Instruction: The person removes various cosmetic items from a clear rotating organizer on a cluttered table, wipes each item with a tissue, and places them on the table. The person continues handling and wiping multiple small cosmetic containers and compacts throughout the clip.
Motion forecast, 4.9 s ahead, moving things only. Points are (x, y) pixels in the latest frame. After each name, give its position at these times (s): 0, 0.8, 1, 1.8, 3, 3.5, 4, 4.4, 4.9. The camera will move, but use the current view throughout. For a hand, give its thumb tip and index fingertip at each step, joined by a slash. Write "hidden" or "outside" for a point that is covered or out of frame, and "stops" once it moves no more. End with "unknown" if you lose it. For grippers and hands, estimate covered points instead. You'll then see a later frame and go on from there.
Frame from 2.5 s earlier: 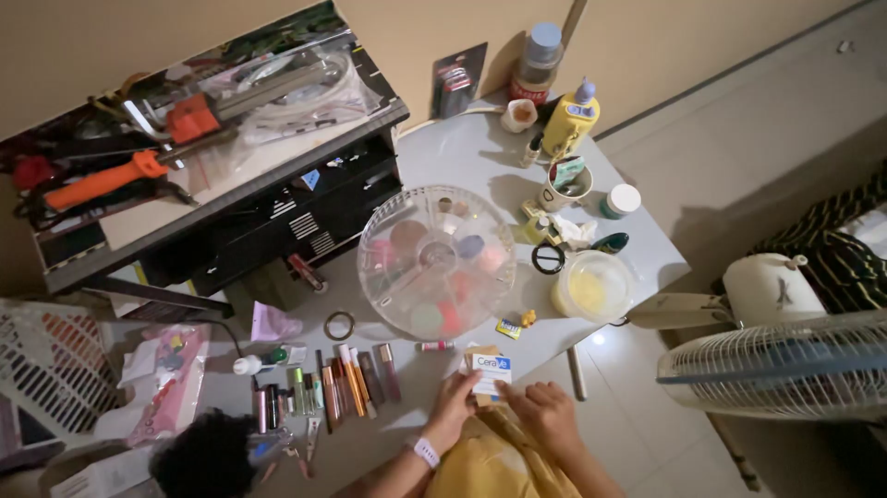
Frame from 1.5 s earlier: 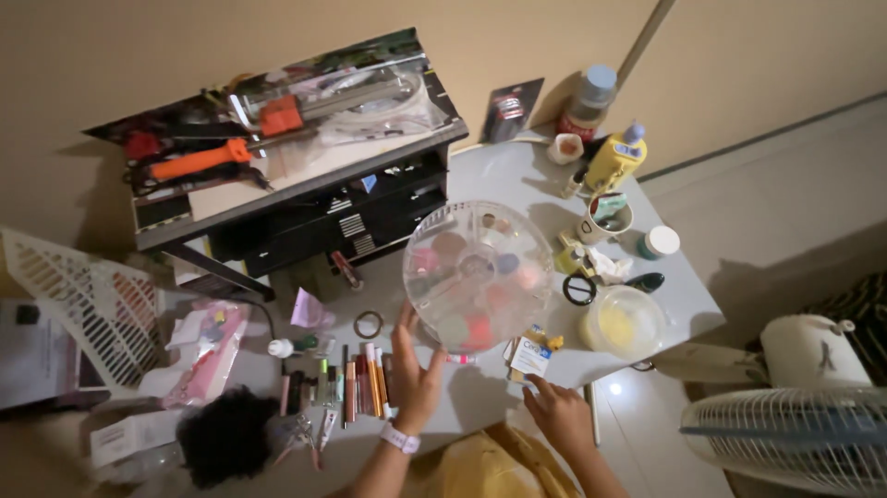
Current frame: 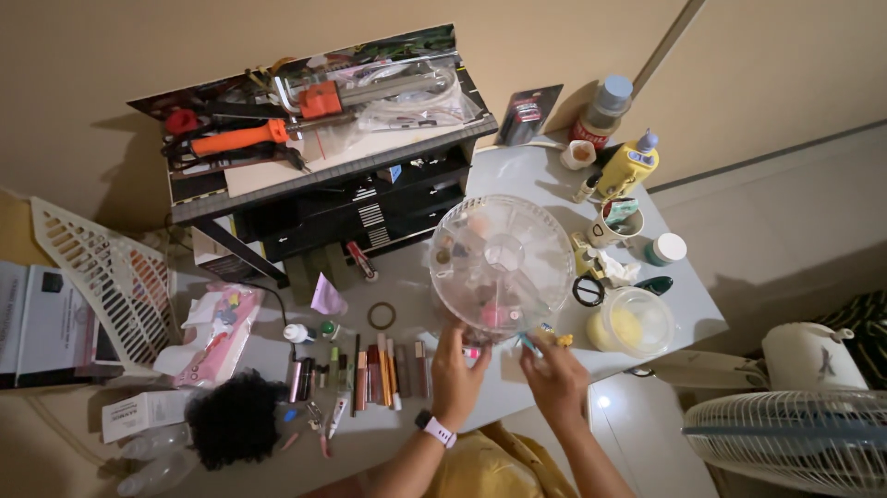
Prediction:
white wiping tissue: hidden (470, 343) (488, 313) (448, 404) (492, 393) (462, 414) (426, 440) (424, 441) (452, 392)
teal cosmetic tube: (524, 339) (505, 362) (478, 406) (406, 392) (354, 291) stops
clear bottle with pink cap: (492, 313) (492, 313) (492, 313) (492, 313) (483, 317) (480, 372) (434, 358) (427, 363) (422, 389)
left hand: (490, 344)/(473, 326) (475, 405)/(502, 398) (453, 407)/(498, 385) (414, 410)/(400, 386) (464, 326)/(434, 291) (478, 379)/(473, 336) (413, 358)/(461, 354) (401, 406)/(453, 377) (440, 412)/(427, 370)
right hand: (527, 351)/(532, 339) (487, 414)/(482, 366) (486, 444)/(482, 376) (431, 415)/(425, 411) (483, 358)/(496, 343) (465, 389)/(490, 344) (439, 454)/(426, 415) (429, 442)/(425, 390) (446, 378)/(427, 365)

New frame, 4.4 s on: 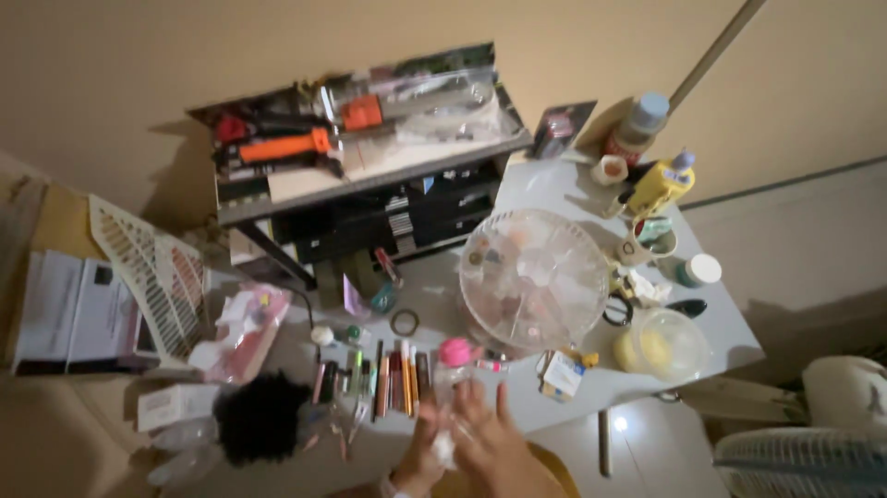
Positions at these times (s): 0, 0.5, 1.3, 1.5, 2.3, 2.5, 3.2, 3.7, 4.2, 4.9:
white wiping tissue: (445, 445) (478, 399) (498, 421) (500, 374) (534, 363) (514, 379) (459, 395) (462, 374) (482, 355) (498, 383)
clear bottle with pink cap: (455, 368) (454, 395) (418, 301) (424, 295) stops
jar with brown lid: hidden hidden hidden hidden (469, 340) (487, 375) (469, 379) (464, 400) (459, 377) (468, 393)
left hand: (425, 409)/(477, 384) (468, 418)/(456, 375) (427, 309)/(415, 289) (444, 310)/(412, 284) (492, 355)/(453, 329) (502, 392)/(471, 351) (470, 393)/(459, 365) (483, 417)/(455, 392) (476, 405)/(448, 368) (493, 413)/(449, 376)
right hand: (449, 448)/(449, 395) (472, 385)/(454, 370) (505, 411)/(484, 411) (503, 374)/(501, 354) (547, 366)/(533, 352) (530, 393)/(517, 362) (489, 418)/(460, 402) (493, 388)/(464, 359) (490, 373)/(475, 345) (495, 374)/(462, 384)

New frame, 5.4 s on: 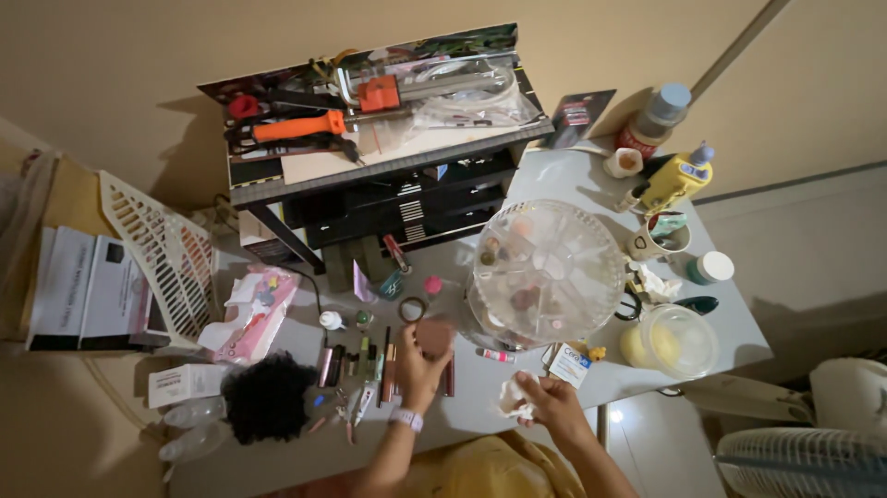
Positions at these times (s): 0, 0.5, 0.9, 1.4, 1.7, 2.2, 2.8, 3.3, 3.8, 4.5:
white wiping tissue: (514, 398) (537, 382) (536, 379) (576, 360) (599, 349) (607, 383) (572, 387) (559, 424) (576, 409) (521, 371)
jar with brown lid: (434, 338) (445, 322) stops
tan sachet: hidden hidden hidden hidden hidden (573, 376) (537, 401) (566, 376) (569, 350) (569, 350)
small red round compact: hidden hidden hidden hidden hidden (532, 296) (532, 296) (532, 296) (528, 303) (527, 339)
left hand: (451, 348)/(421, 324) (473, 335)/(440, 308) (490, 345)/(493, 319) (503, 364)/(510, 334) (526, 373)/(511, 333) (558, 401)/(564, 392) (517, 415)/(525, 407) (529, 384)/(519, 359) (532, 314)/(521, 297) (535, 412)/(529, 396)
right hand: (519, 376)/(518, 406) (541, 376)/(532, 379) (542, 373)/(534, 377) (569, 331)/(583, 320) (589, 352)/(596, 340) (591, 394)/(603, 363) (563, 386)/(561, 362) (561, 401)/(555, 413) (591, 376)/(583, 392) (531, 408)/(525, 376)

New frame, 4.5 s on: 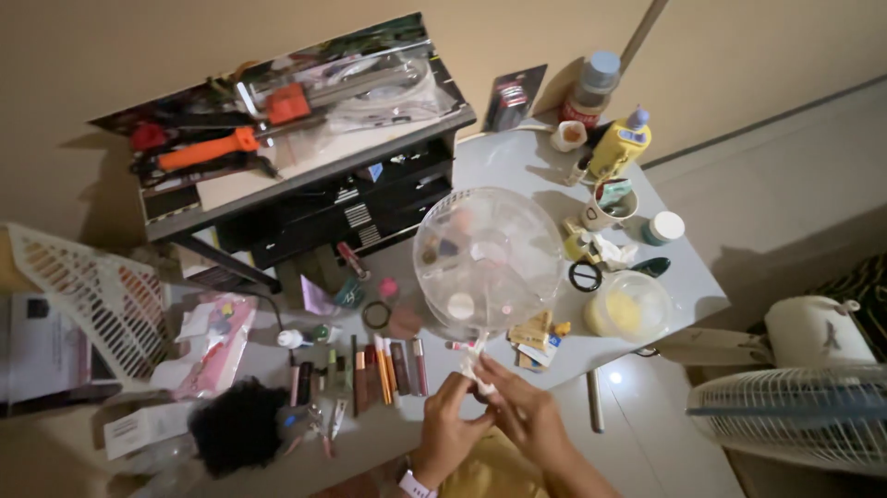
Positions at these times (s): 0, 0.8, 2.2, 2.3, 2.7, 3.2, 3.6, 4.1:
white wiping tissue: (474, 364) (462, 405) (511, 376) (513, 376) (534, 371) (526, 365) (526, 359) (497, 355)
small red round compact: (478, 332) (477, 391) (273, 370) stops
small bottle with round pale cap: hidden hidden hidden hidden hidden hidden (438, 316) (452, 360)
left hand: (494, 402)/(485, 387) (491, 402)/(468, 370) (375, 333)/(359, 319) (420, 337)/(407, 316) (423, 331)/(418, 313) (413, 310)/(413, 293) (461, 319)/(444, 294) (467, 370)/(454, 339)
right hand: (488, 399)/(478, 369) (484, 386)/(472, 380) (509, 361)/(497, 332) (511, 361)/(498, 332) (531, 350)/(537, 320) (529, 358)/(532, 329) (524, 366)/(526, 352) (496, 399)/(495, 377)

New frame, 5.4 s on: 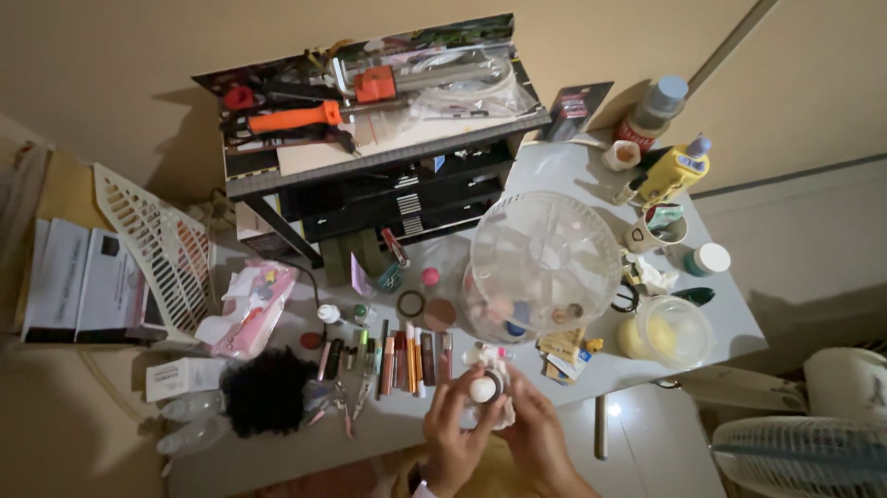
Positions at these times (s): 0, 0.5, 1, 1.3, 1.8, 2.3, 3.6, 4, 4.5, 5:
white wiping tissue: (496, 387) (506, 396) (525, 383) (537, 374) (558, 360) (545, 375) (534, 410) (545, 398) (559, 380) (513, 387)
small bottle with round pale cap: (484, 389) (379, 425) (371, 408) stops
small jar with dark blue lid: (518, 315) (518, 315) (518, 315) (594, 326) (552, 364) (558, 398) (468, 375) stops
bottle with peach cap: (499, 308) (499, 308) (499, 308) (499, 308) (499, 308) (499, 308) (499, 308) (566, 310) (561, 362) (519, 357)
left hand: (502, 402)/(481, 374) (395, 418)/(390, 412) (396, 413)/(353, 397) (482, 398)/(481, 387) (535, 382)/(543, 365) (535, 406)/(548, 386) (477, 393)/(469, 373) (464, 394)/(469, 374) (524, 385)/(533, 359) (492, 382)/(495, 361)
right hand: (516, 381)/(500, 358) (509, 378)/(503, 381) (534, 339)/(555, 323) (581, 341)/(587, 341) (575, 396)/(582, 367) (564, 381)/(540, 373) (547, 405)/(535, 389) (540, 331)/(557, 325) (540, 387)/(546, 379) (491, 447)/(490, 393)

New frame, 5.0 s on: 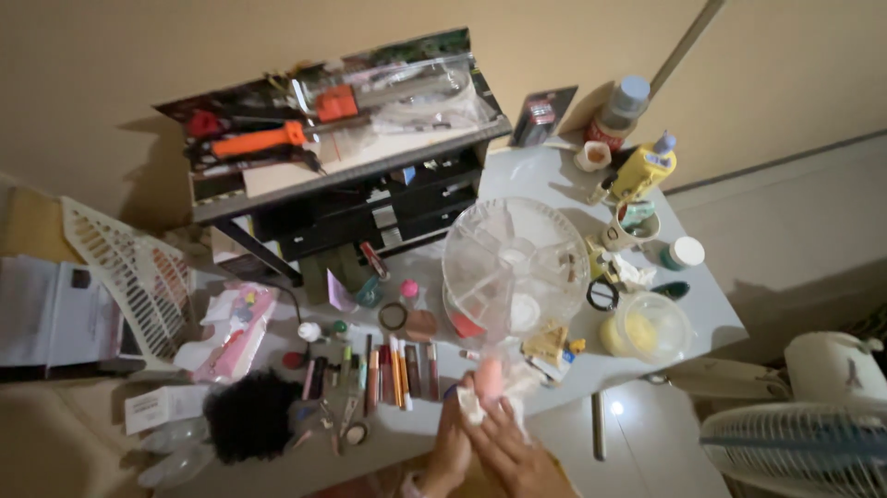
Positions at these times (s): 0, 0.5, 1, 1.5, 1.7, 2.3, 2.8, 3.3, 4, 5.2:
white wiping tissue: (493, 405) (461, 358) (447, 454) (504, 420) (525, 408) (579, 376) (575, 395) (554, 385) (502, 384) (535, 378)
bottle with peach cap: (489, 378) (458, 387) (392, 404) (388, 426) stops
clear container with white lid: (523, 311) (523, 311) (523, 311) (532, 319) (535, 321) (575, 344) (563, 354) stops
small purple-capped container: hidden hidden hidden hidden hidden hidden hidden hidden (476, 328) (541, 364)
left hand: (474, 401)/(476, 380) (466, 413)/(433, 380) (407, 413)/(387, 395) (401, 433)/(384, 420) (404, 437)/(366, 417) (496, 397)/(496, 384) (497, 384)/(490, 346) (507, 385)/(509, 368) (449, 370)/(448, 361) (474, 383)/(479, 363)
right hand: (474, 468)/(470, 413) (478, 407)/(467, 375) (472, 444)/(455, 433) (529, 337)/(549, 303) (533, 330)/(550, 301) (582, 350)/(598, 347) (577, 374)/(587, 358) (546, 383)/(540, 376) (493, 361)/(492, 359) (535, 374)/(541, 360)

